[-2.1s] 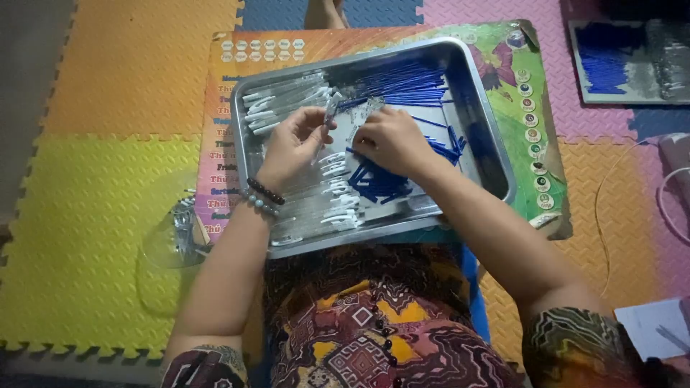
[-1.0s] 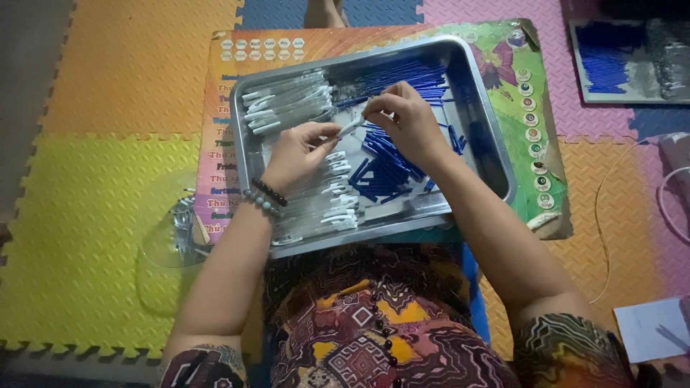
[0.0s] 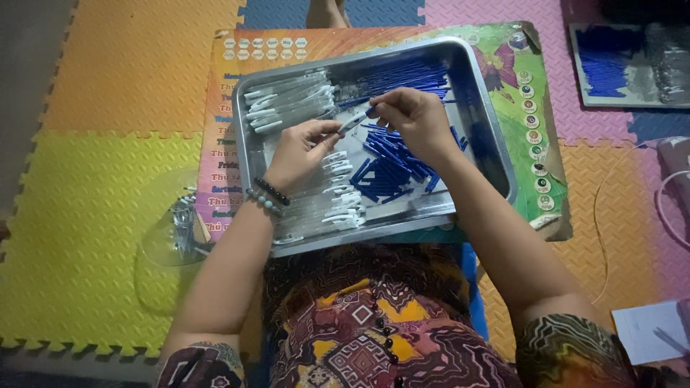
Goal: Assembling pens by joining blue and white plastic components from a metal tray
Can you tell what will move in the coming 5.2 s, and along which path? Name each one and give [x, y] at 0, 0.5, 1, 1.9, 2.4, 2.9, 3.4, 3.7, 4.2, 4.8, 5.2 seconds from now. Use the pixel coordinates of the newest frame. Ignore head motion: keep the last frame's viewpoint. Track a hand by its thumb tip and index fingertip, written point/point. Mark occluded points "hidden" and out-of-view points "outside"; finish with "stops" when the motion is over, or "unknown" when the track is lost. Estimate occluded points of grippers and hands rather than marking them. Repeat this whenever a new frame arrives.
clear pen barrel with white clip: [348, 125] [349, 129] [350, 123] [169, 185] hidden hidden hidden hidden hidden hidden hidden
thin blue ink refill: hidden hidden hidden [422, 122] hidden hidden hidden hidden [404, 113] [383, 104] [376, 111]
left hand: [336, 134]/[343, 123] [337, 138]/[345, 127] [338, 136]/[344, 126] [166, 206]/[164, 195] [305, 166]/[311, 156] [336, 143]/[339, 133] [346, 142]/[349, 130] [346, 140]/[349, 129] [346, 138]/[348, 124] [339, 140]/[341, 127] [338, 145]/[343, 129]
right hand: [381, 108]/[374, 104] [374, 116]/[372, 119] [384, 98]/[379, 98] [360, 132]/[351, 121] [362, 128]/[361, 124] [383, 105]/[380, 97] [377, 107]/[379, 98] [373, 109]/[378, 103] [417, 110]/[414, 109] [395, 99]/[392, 98] [389, 104]/[388, 103]

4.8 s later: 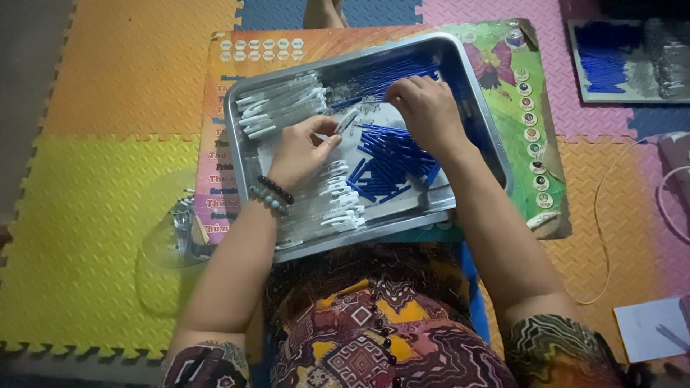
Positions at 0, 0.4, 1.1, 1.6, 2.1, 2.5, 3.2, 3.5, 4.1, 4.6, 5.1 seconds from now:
short blue pen tube: hidden hidden hidden hidden [366, 93] [365, 100] [364, 110] [366, 110] [369, 104] [366, 104] hidden
right hand: [392, 98]/[388, 97] [386, 102]/[385, 102] [371, 114]/[376, 118] [377, 101]/[373, 95] [382, 95]/[370, 85] [373, 106]/[371, 97] [372, 109]/[370, 103] [370, 117]/[370, 107] [381, 96]/[377, 90] [376, 102]/[371, 96] [371, 109]/[369, 115]

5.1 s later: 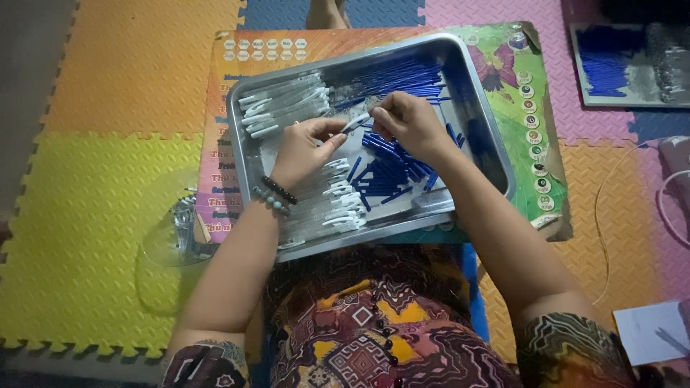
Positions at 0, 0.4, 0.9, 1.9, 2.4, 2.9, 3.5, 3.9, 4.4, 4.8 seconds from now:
clear pen barrel with white clip: hidden hidden hidden hidden hidden [336, 126] [335, 118] [329, 111] [341, 123] [338, 118]
left hand: [343, 135]/[346, 121] [345, 138]/[349, 125] [343, 134]/[347, 120] [256, 155]/[258, 144] [313, 181]/[313, 173] [333, 146]/[330, 129] [348, 135]/[347, 128] [340, 127]/[337, 121] [338, 137]/[342, 125] [337, 128]/[337, 115]
right hand: [376, 111]/[374, 117] [378, 111]/[378, 119] [385, 93]/[381, 97] [353, 124]/[355, 126] [336, 147]/[339, 148] [373, 105]/[372, 103] [362, 116]/[362, 113] [351, 128]/[354, 122] [368, 104]/[364, 100] [360, 112]/[359, 111]

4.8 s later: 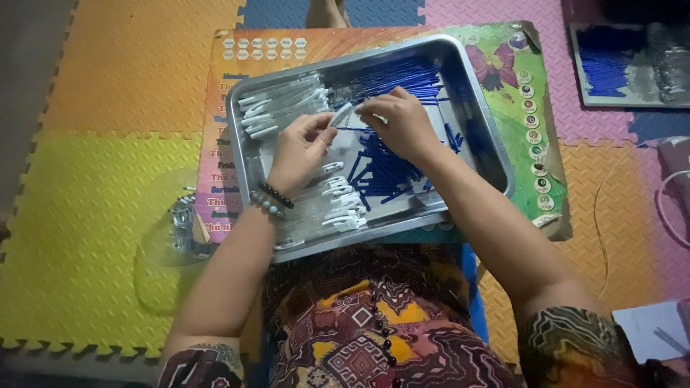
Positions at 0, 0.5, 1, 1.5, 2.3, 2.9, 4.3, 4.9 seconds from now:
clear pen barrel with white clip: [337, 119] [324, 112] [327, 116] [351, 133] [343, 122] [302, 86] [341, 136] [341, 135]
pile of short blue tubes: [390, 169] [390, 169] [390, 169] [390, 169] [383, 140] [396, 145] stops
bunch of clear pen barrels: [320, 206] [320, 206] [320, 206] [320, 206] [320, 206] [305, 200] [308, 144] [308, 144]
left hand: [336, 129]/[336, 116] [322, 123]/[323, 110] [325, 128]/[326, 115] [342, 144]/[346, 130] [338, 133]/[340, 117] [301, 103]/[302, 83] [342, 149]/[342, 135] [339, 148]/[344, 128]
right hand: [359, 113]/[358, 112] [366, 105]/[366, 103] [374, 92]/[374, 95] [370, 106]/[359, 101] [401, 161]/[392, 151] [324, 231]/[307, 233] [375, 164]/[384, 158] [367, 153]/[365, 120]

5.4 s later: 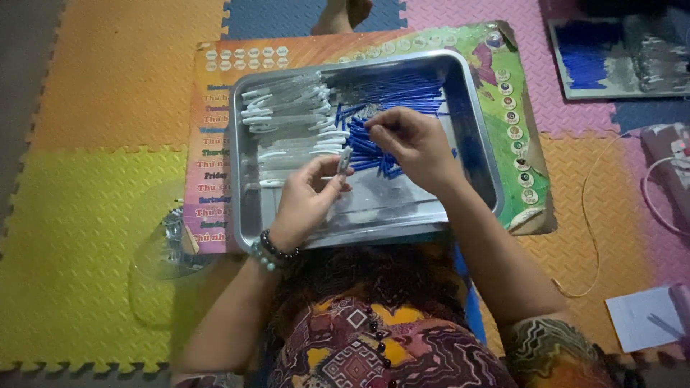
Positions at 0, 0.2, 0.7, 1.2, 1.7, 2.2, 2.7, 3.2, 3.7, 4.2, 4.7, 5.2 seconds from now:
clear pen barrel with white clip: [343, 165] [344, 180] [344, 185] [347, 190] hidden hidden hidden hidden hidden hidden hidden hidden
clear pen barrel with white clip: hidden hidden hidden hidden hidden hidden [319, 170] [310, 167] [316, 172] [334, 175] [342, 164] [337, 157]
short blue pen tube: hidden [363, 119] [354, 131] [382, 103] [408, 99] [414, 100] [410, 99] [388, 131] [390, 74] [415, 68] [376, 101] [373, 129]
thin blue ink refill: hidden hidden hidden hidden hidden hidden hidden hidden hidden [382, 109] [359, 135] hidden
left hand: [341, 179]/[345, 160] [346, 172]/[350, 154] [346, 173]/[350, 160] [348, 180]/[355, 168] [331, 186]/[319, 185] [309, 204]/[300, 206] [318, 178]/[322, 167] [315, 162]/[319, 150] [326, 168]/[333, 151] [340, 173]/[346, 153] [347, 169]/[353, 145] [343, 159]/[347, 141]
right hand: [374, 132]/[371, 125] [371, 112]/[365, 113] [360, 131]/[355, 119] [385, 108]/[381, 112] [402, 101]/[401, 93] [402, 105]/[404, 97] [402, 110]/[402, 102] [385, 139]/[375, 127] [382, 89]/[384, 76] [403, 82]/[403, 71] [364, 123]/[358, 82] [368, 135]/[365, 126]

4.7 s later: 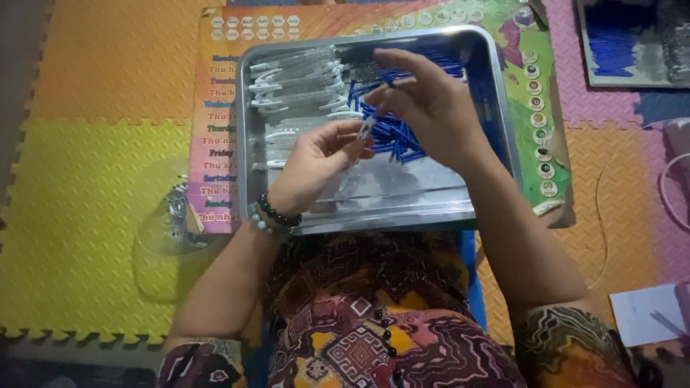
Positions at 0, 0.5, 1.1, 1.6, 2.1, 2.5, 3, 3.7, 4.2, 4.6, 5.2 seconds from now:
clear pen barrel with white clip: [355, 143] [350, 136] [351, 138] [347, 131] [346, 122] [352, 120] [353, 121] [159, 131] hidden hidden hidden
short blue pen tube: [397, 75] [391, 106] [376, 111] [368, 100] hidden hidden hidden hidden hidden hidden hidden
left hand: [360, 148]/[367, 124] [356, 138]/[362, 118] [351, 144]/[357, 124] [349, 139]/[352, 119] [346, 131]/[347, 110] [344, 138]/[347, 126] [343, 138]/[346, 126] [167, 161]/[157, 151] [160, 180]/[152, 169] [301, 144]/[309, 132] [307, 138]/[314, 126]
right hand: [382, 99]/[379, 53] [384, 113]/[382, 103] [376, 124]/[371, 114] [380, 97]/[370, 86] [374, 95]/[371, 90] [374, 96]/[375, 97] [373, 100]/[375, 100] [406, 91]/[406, 84] [401, 94]/[401, 94] [394, 98]/[394, 93] [376, 98]/[372, 94]

